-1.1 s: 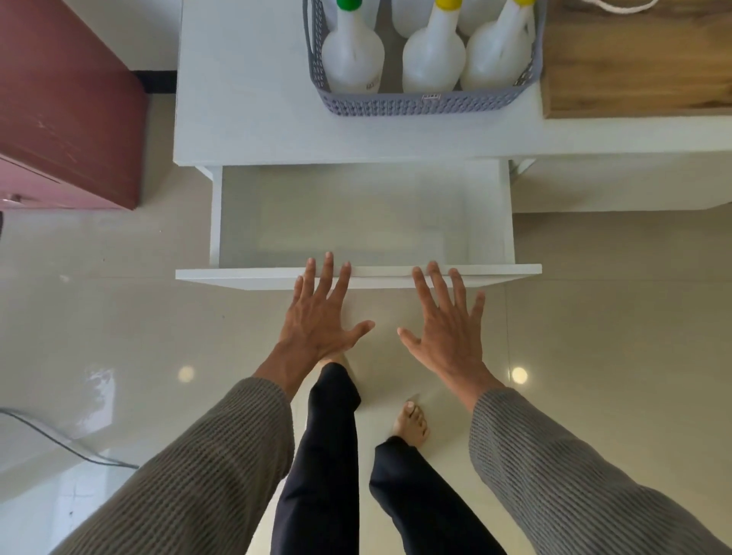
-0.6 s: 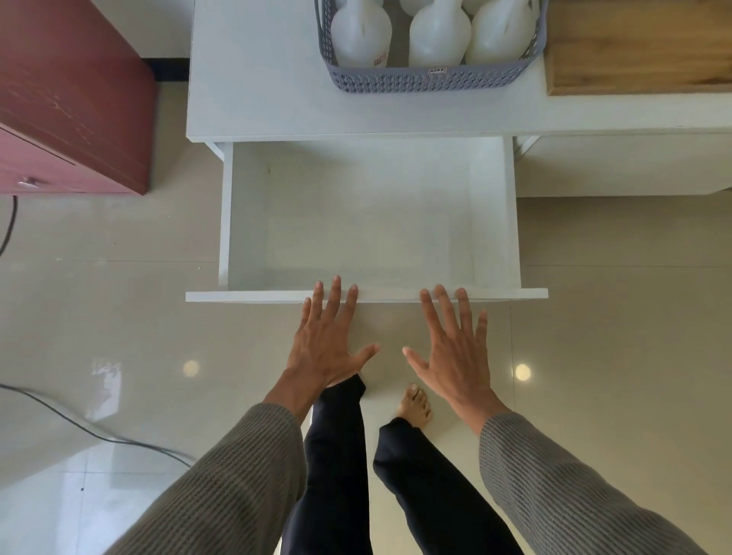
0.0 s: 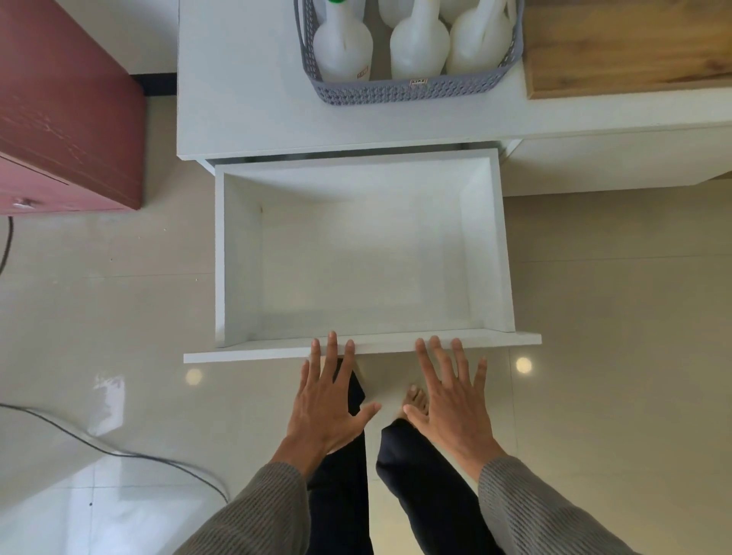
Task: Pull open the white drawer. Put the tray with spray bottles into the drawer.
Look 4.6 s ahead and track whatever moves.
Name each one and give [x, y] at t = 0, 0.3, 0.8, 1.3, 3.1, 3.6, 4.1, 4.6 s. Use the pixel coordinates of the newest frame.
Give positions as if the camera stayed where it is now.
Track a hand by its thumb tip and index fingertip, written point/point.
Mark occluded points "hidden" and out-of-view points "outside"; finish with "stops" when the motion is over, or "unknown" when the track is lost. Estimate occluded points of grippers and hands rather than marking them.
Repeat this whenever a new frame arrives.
gray tray with spray bottles: [409, 34] [409, 34] [409, 34] [409, 34] [399, 30] [368, 117] [355, 215] [359, 251]
left hand: [380, 400]/[348, 338] [375, 387]/[348, 332] [360, 307]/[349, 279] outside outside [228, 76]/[252, 80] [220, 193]/[243, 187] [246, 237]/[266, 230]
right hand: [400, 400]/[426, 335] [399, 392]/[418, 332] [414, 301]/[416, 294] outside unknown

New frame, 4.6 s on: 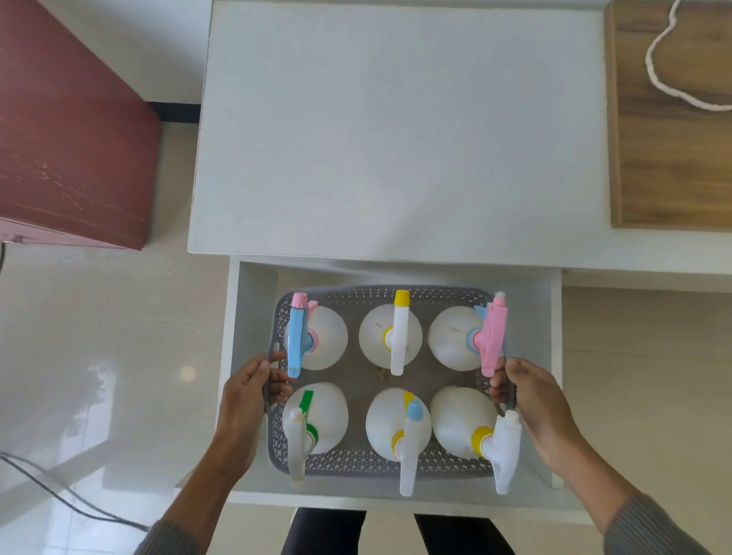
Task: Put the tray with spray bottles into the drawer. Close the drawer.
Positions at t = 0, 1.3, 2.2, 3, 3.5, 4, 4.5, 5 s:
white drawer: [392, 387] [392, 387] [392, 387] [392, 387] [390, 379] [393, 369] [391, 345] [392, 320]
gray tray with spray bottles: [391, 381] [392, 345] [390, 345] [391, 369] stops
left hand: [260, 362]/[285, 354] [302, 335]/[318, 329] [304, 337]/[309, 331] [328, 478]/[324, 442] outside/[349, 503] [366, 552]/[354, 496] [362, 511]/[356, 458] [372, 462]/[356, 402]
right hand: [511, 364]/[489, 373] [479, 347]/[464, 350] [472, 344]/[462, 353] [480, 461]/[492, 435] outside/[452, 514] [436, 549]/[450, 498] [440, 512]/[451, 457] [433, 462]/[451, 402]

